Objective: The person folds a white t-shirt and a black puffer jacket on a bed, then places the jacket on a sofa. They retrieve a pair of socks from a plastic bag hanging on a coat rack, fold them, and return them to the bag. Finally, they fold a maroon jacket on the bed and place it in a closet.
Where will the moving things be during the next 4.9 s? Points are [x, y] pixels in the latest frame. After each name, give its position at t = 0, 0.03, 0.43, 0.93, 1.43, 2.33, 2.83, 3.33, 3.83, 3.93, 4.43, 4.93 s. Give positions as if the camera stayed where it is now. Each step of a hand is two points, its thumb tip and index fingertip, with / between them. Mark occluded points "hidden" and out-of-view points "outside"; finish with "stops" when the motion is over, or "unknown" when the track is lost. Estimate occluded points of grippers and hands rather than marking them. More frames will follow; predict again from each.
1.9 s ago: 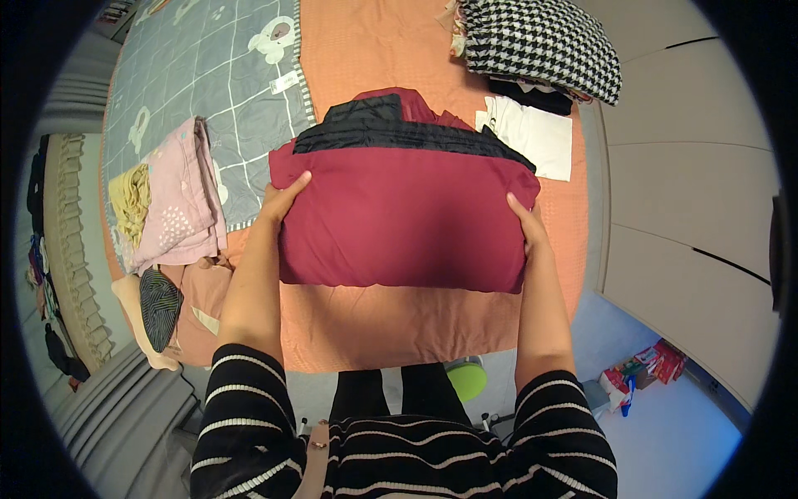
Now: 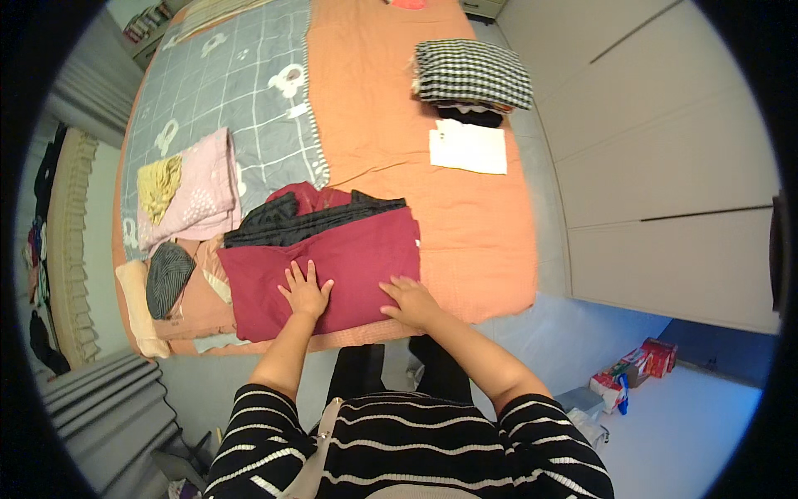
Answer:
folded white t-shirt: [469, 147] [469, 147] [469, 147] [469, 147] [469, 147] [483, 130] [492, 37] [476, 78] [468, 94] [465, 105] [465, 95] [504, 131]
stack of folded clothes with houndstooth top: [471, 77] [471, 77] [471, 77] [471, 77] [471, 77] [471, 77] [471, 77] [470, 81] [460, 93] [459, 97] [457, 98] [468, 131]
left hand: [335, 284]/[312, 261] [344, 283]/[320, 260] [449, 279]/[423, 261] [517, 267]/[493, 255] [531, 186]/[504, 184] [490, 139]/[478, 141] [528, 56]/[496, 60] [474, 95]/[454, 114] [460, 111]/[454, 130] [457, 122]/[461, 128] [463, 117]/[453, 134] [484, 171]/[470, 189]
right hand: [385, 311]/[383, 282] [396, 316]/[396, 289] [528, 317]/[529, 295] [591, 277]/[587, 259] [602, 227]/[593, 210] [528, 121]/[520, 136] [506, 33]/[480, 34] [481, 63]/[464, 44] [477, 79]/[467, 69] [479, 93]/[474, 73] [474, 77]/[463, 68] [512, 105]/[487, 101]

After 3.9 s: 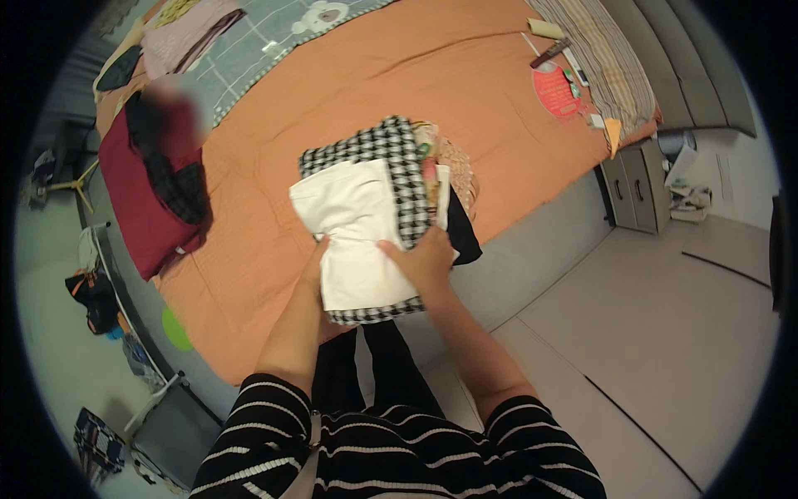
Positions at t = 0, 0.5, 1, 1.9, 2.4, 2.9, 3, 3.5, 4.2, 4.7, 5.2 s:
folded white t-shirt: [353, 233] [383, 226] [253, 309] [123, 237] [165, 142] [172, 128] stops
stack of folded clothes with houndstooth top: [380, 218] [388, 217] [282, 255] [153, 203] [185, 139] [188, 135] stops
peach lace garment: [459, 175] [459, 175] [459, 175] [459, 175] [459, 175] [459, 175] [459, 175] [481, 171] [276, 133] [128, 118] [129, 125]
left hand: [332, 232]/[353, 241] [352, 238]/[347, 233] [224, 295]/[239, 285] [115, 261]/[131, 239] [162, 170]/[152, 186] [193, 124]/[172, 113] [189, 126]/[168, 113] [357, 203]/[326, 178] [236, 172]/[255, 155] [159, 130]/[130, 130] [192, 145]/[166, 127]
right hand: [388, 245]/[434, 224] [427, 226]/[458, 205] [305, 310]/[322, 266] [169, 203]/[189, 183] [201, 152]/[233, 117] [242, 170]/[258, 137] [302, 172]/[318, 146] [495, 180]/[525, 187] [319, 129]/[321, 106] [284, 214]/[290, 178] [369, 241]/[371, 226]

